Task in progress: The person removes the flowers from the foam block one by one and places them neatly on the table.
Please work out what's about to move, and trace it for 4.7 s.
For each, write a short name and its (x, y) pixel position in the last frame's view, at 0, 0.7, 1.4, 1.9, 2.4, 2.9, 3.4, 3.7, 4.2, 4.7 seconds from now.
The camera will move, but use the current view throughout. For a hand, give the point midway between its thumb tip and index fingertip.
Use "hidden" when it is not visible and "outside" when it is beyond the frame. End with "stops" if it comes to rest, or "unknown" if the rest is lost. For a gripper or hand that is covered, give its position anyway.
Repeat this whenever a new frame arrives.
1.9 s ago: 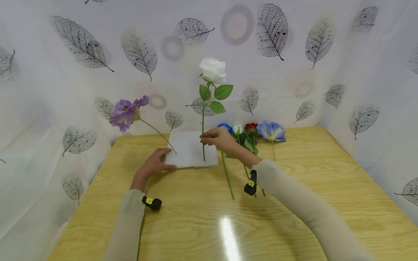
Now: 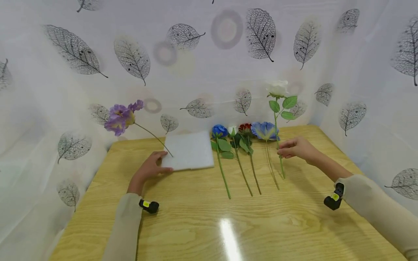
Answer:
large white rose with long leafy stem: (276, 117) (282, 128) (279, 136) (278, 142) (276, 144) stops
right hand: (278, 150) (289, 160) (292, 165) (291, 168) (289, 168) (288, 170) (288, 168) (288, 165) (274, 153) (237, 145)

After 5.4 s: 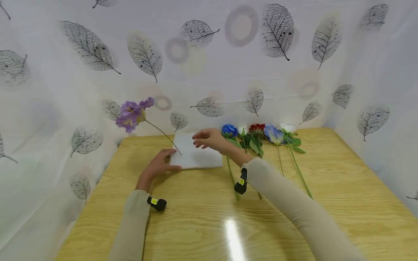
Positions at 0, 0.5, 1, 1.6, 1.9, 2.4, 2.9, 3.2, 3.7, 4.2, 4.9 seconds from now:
purple flower with thin stem: (145, 120) (145, 120) (145, 121) (152, 122) (153, 121) (152, 124) (157, 115) (163, 107) (188, 104) (218, 105) (254, 106)
right hand: (193, 140) (176, 139) (172, 142) (172, 145) (173, 145) (172, 145) (174, 142) (179, 142) (202, 142) (230, 144) (264, 144)

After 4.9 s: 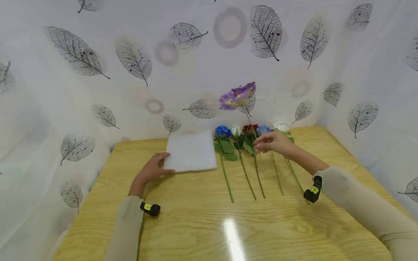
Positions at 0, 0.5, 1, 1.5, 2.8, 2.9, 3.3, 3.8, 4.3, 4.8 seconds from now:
purple flower with thin stem: (246, 107) (272, 106) (288, 110) (294, 114) (306, 127) (304, 129) (301, 132) (298, 133) (296, 135) (296, 137)
right hand: (257, 144) (280, 145) (297, 147) (306, 150) (315, 161) (313, 162) (312, 163) (311, 164) stops

